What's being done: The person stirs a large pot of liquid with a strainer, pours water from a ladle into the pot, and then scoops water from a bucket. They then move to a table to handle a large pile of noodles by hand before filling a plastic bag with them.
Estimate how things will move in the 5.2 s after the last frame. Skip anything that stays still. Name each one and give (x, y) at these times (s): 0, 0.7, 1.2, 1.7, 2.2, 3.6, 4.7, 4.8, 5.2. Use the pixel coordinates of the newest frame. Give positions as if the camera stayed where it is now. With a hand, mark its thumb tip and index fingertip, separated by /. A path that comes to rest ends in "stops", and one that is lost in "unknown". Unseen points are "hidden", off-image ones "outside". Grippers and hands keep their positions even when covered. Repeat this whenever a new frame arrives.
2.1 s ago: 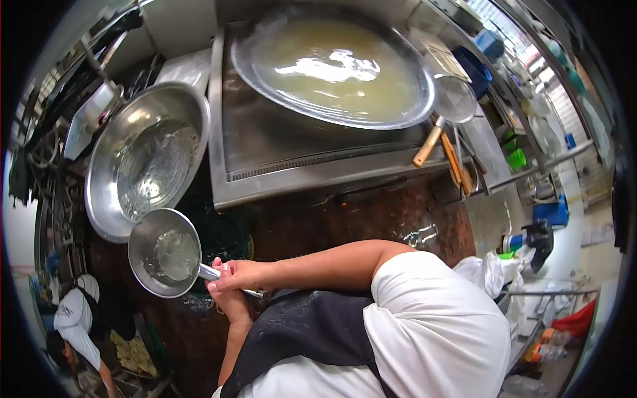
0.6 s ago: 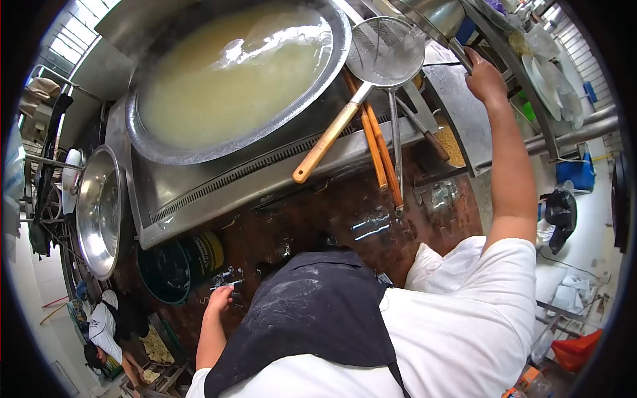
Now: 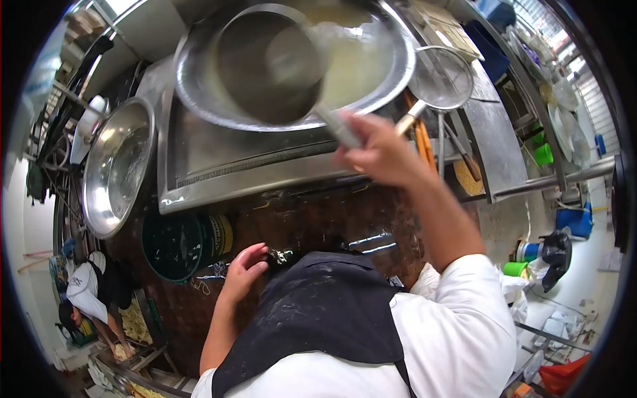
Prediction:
steel ladle with handle: (273, 68) (152, 263) (176, 249) (143, 263) (124, 238) (125, 185) (142, 178) (136, 201) (125, 235)
left hand: (262, 263)/(261, 246) (172, 274)/(172, 276) (187, 264)/(186, 267) (157, 295)/(158, 291) (128, 282)/(133, 275) (128, 230)/(132, 225) (149, 221)/(147, 213) (143, 244)/(143, 237) (138, 275)/(139, 269)
right hand: (346, 156)/(334, 121) (212, 260)/(222, 252) (241, 263)/(251, 252) (191, 227)/(193, 213) (177, 160)/(177, 144) (213, 175)/(224, 169) (265, 156)/(275, 154) (288, 149)/(305, 145) (286, 153)/(299, 145)

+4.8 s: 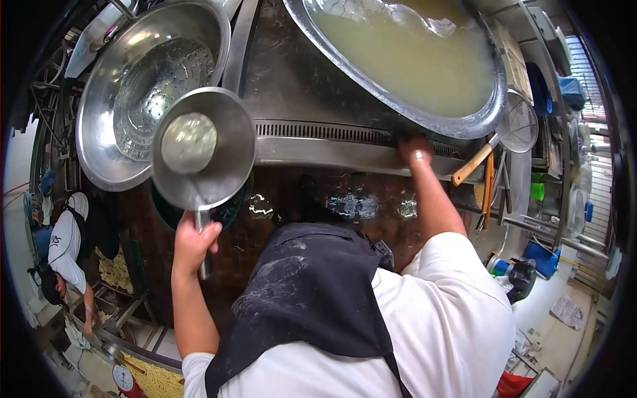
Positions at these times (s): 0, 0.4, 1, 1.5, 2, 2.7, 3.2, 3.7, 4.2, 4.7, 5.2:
steel ladle with handle: (203, 151) (172, 203) (147, 183) (171, 177) (187, 183) (195, 202) (199, 207) (195, 208) (166, 241) (154, 251) (162, 226)
left hand: (219, 224)/(211, 209) (202, 269)/(195, 254) (191, 251)/(181, 233) (220, 246)/(209, 228) (228, 244)/(219, 230) (237, 259)/(225, 245) (240, 262)/(231, 248) (235, 263)/(226, 248) (214, 281)/(207, 269) (180, 287)/(179, 278) (177, 253)/(176, 251)
right hand: (399, 134)/(410, 135) (389, 134)/(398, 128) (451, 150)/(454, 148) (457, 147)/(458, 147) (451, 152)/(455, 149) (452, 150)/(454, 150) (451, 158)/(452, 158) (428, 152)/(424, 150) (325, 154)/(322, 149) unknown

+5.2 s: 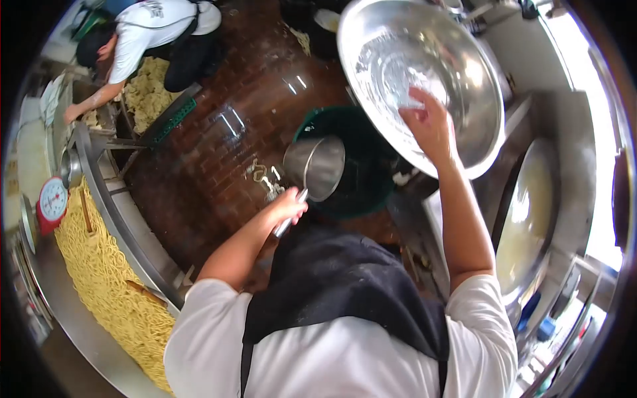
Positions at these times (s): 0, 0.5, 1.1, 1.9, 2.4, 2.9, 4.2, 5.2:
steel ladle with handle: (315, 169) (332, 170) (382, 216) (491, 227) (479, 221) (475, 213) (475, 213) hidden
left hand: (305, 206)/(301, 201) (322, 198)/(319, 195) (346, 256)/(347, 247) (468, 257)/(465, 250) (459, 237)/(456, 228) (509, 228)/(504, 238) (302, 307)/(301, 304) (269, 372)/(268, 367)
right hand: (403, 112)/(414, 89) (439, 256)/(444, 249) (447, 255)/(445, 249) (485, 222)/(480, 222) (494, 244)/(492, 241) (497, 216)/(496, 228) (332, 311)/(330, 300) (264, 380)/(256, 373)

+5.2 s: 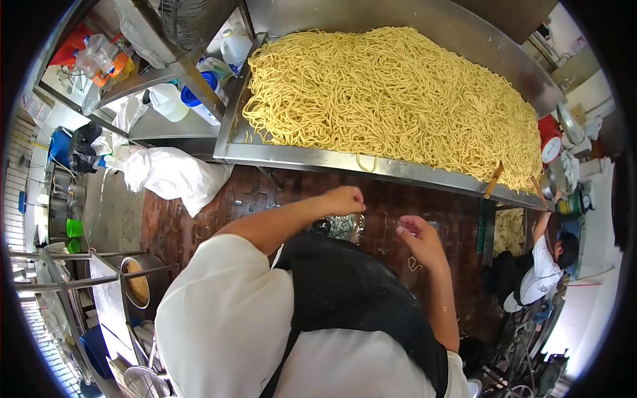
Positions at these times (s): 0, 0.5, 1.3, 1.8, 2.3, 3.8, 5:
handful of yellow noodles: hidden hidden hidden hidden hidden (306, 76) (324, 32)
left hand: (364, 208)/(359, 204) (378, 255)/(376, 247) (376, 261)/(374, 251) (380, 222)/(380, 213) (363, 201)/(363, 195) (317, 84)/(312, 67) outside
right hand: (399, 231)/(402, 222) (406, 288)/(407, 282) (402, 285)/(404, 279) (407, 248)/(410, 245) (398, 222)/(402, 220) (381, 233)/(387, 233) (395, 248)/(399, 247)

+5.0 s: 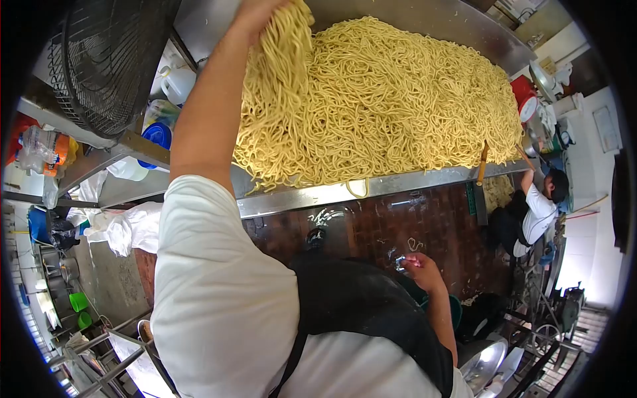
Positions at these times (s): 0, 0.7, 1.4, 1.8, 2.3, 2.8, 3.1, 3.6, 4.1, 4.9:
left hand: (281, 2)/outside (326, 117)/(321, 109) (358, 246)/(354, 234) (319, 245)/(315, 231) (270, 220)/(268, 207) (266, 215)/(263, 197) (281, 222)/(278, 202) (288, 223)/(285, 203) (276, 203)/(277, 186) (249, 219)/(247, 199)
right hand: (405, 264)/(407, 259) (402, 263)/(405, 257) (404, 279)/(406, 270) (385, 269)/(387, 260) (334, 256)/(339, 247) (346, 263)/(354, 253) (351, 272)/(355, 267) (355, 279)/(362, 271) (492, 262)/(493, 259) unknown

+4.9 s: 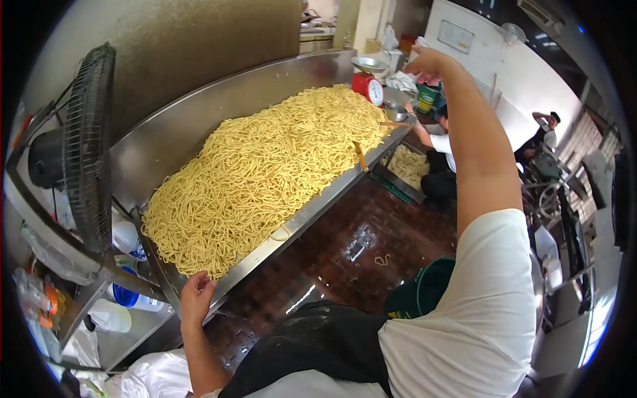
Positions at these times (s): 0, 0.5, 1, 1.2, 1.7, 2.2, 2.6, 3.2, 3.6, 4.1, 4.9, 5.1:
left hand: (212, 284)/(206, 274) (252, 298)/(239, 290) (255, 308)/(241, 298) (244, 315)/(231, 306) (242, 314)/(231, 304) (243, 314)/(230, 305) (246, 314)/(235, 306) (243, 318)/(231, 310) (247, 316)/(235, 307) (248, 318)/(234, 309) (248, 327)/(235, 318) (247, 326)/(234, 318)
right hand: (408, 72)/(414, 50) (426, 69)/(434, 50) (421, 69)/(432, 59) (418, 66)/(427, 51) (419, 65)/(429, 55) (418, 62)/(427, 57) (413, 63)/(420, 40) (410, 62)/(419, 51) (409, 65)/(418, 52) (418, 67)/(424, 65) (411, 63)/(420, 62) (409, 61)/(418, 56)

